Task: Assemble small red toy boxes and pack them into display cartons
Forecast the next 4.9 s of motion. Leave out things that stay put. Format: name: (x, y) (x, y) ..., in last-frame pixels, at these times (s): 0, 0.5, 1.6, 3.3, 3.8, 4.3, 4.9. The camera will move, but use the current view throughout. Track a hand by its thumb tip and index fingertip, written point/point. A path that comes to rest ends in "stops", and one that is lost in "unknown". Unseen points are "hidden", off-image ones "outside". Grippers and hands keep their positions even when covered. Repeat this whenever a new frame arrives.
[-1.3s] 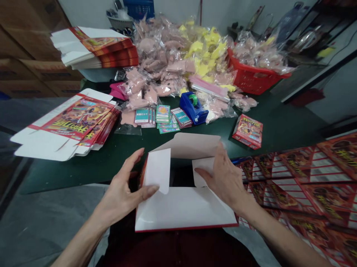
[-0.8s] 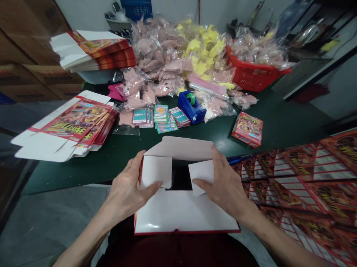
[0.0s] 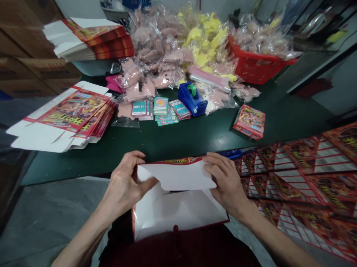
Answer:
red and white display carton: (86, 33) (86, 33) (86, 33) (86, 33) (86, 33) (76, 33) (70, 5)
left hand: (154, 174)/(147, 166) (161, 173)/(161, 178) (160, 183)/(160, 182) (127, 112)/(127, 103) (80, 50)/(69, 33) (82, 51)/(85, 49) outside
right hand: (210, 173)/(202, 168) (215, 167)/(198, 165) (181, 187)/(182, 166) unknown

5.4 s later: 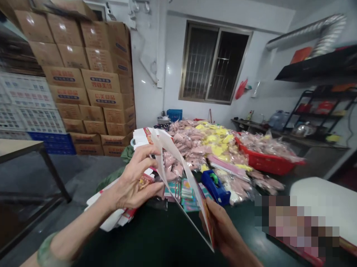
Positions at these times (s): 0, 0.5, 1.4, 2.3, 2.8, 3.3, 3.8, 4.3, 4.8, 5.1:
red and white display carton: (181, 185) (217, 237) (216, 246) outside outside outside outside outside outside outside
left hand: (161, 178)/(160, 171) outside/(211, 245) (220, 238)/(201, 229) outside outside outside/(178, 223) outside/(192, 237) outside outside outside
right hand: (204, 197)/(201, 210) (223, 207)/(212, 221) (268, 245)/(256, 250) outside outside outside outside outside outside outside

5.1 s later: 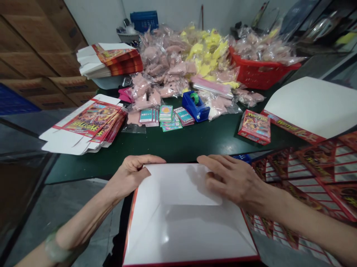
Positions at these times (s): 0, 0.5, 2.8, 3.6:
red and white display carton: (189, 211) (186, 209) (334, 91) hidden
left hand: (156, 171)/(164, 164) (171, 174)/(167, 168) unknown
right hand: (212, 175)/(207, 179) (220, 188)/(191, 167) (288, 122)/(292, 110) (203, 79)/(200, 76)

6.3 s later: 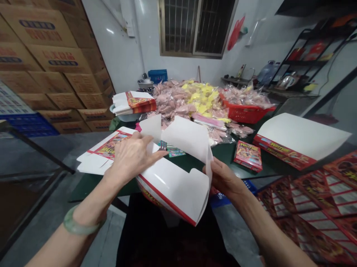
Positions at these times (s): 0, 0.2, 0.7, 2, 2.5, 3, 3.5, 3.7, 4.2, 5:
red and white display carton: (176, 171) (179, 184) (185, 190) (179, 202) (183, 205) (176, 212) (177, 217) (177, 214) (172, 219) (173, 222)
left hand: (167, 152)/(151, 143) (172, 164)/(164, 152) (167, 186)/(166, 170) (160, 175)/(167, 171) (167, 186)/(166, 159) (167, 187)/(159, 173) (165, 183)/(164, 177) (157, 189)/(161, 170) (154, 198)/(153, 180) (155, 178)/(153, 186)

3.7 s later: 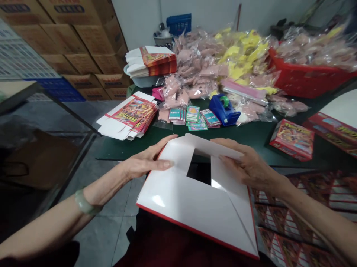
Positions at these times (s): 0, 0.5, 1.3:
red and white display carton: (200, 193) (195, 198) (194, 200)
left hand: (177, 162)/(180, 141) (173, 171)/(171, 151) (174, 150)/(170, 157)
right hand: (222, 156)/(208, 142) (220, 183)/(191, 168) (190, 179)/(193, 163)

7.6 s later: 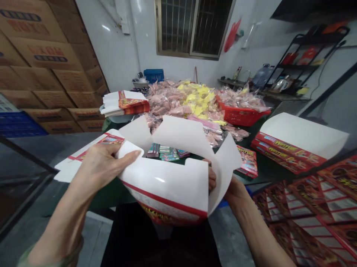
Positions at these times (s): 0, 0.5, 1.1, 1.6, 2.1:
red and white display carton: (176, 171) (174, 175) (167, 180) (176, 188) (165, 221)
left hand: (139, 154)/(129, 162) (147, 157)/(128, 168) (153, 172)/(115, 133) (150, 197)/(149, 161) (160, 198)/(148, 170)
right hand: (213, 165)/(204, 165) (217, 174)/(205, 167) (197, 185)/(197, 168) (191, 180)/(203, 164) (182, 211)/(192, 182)

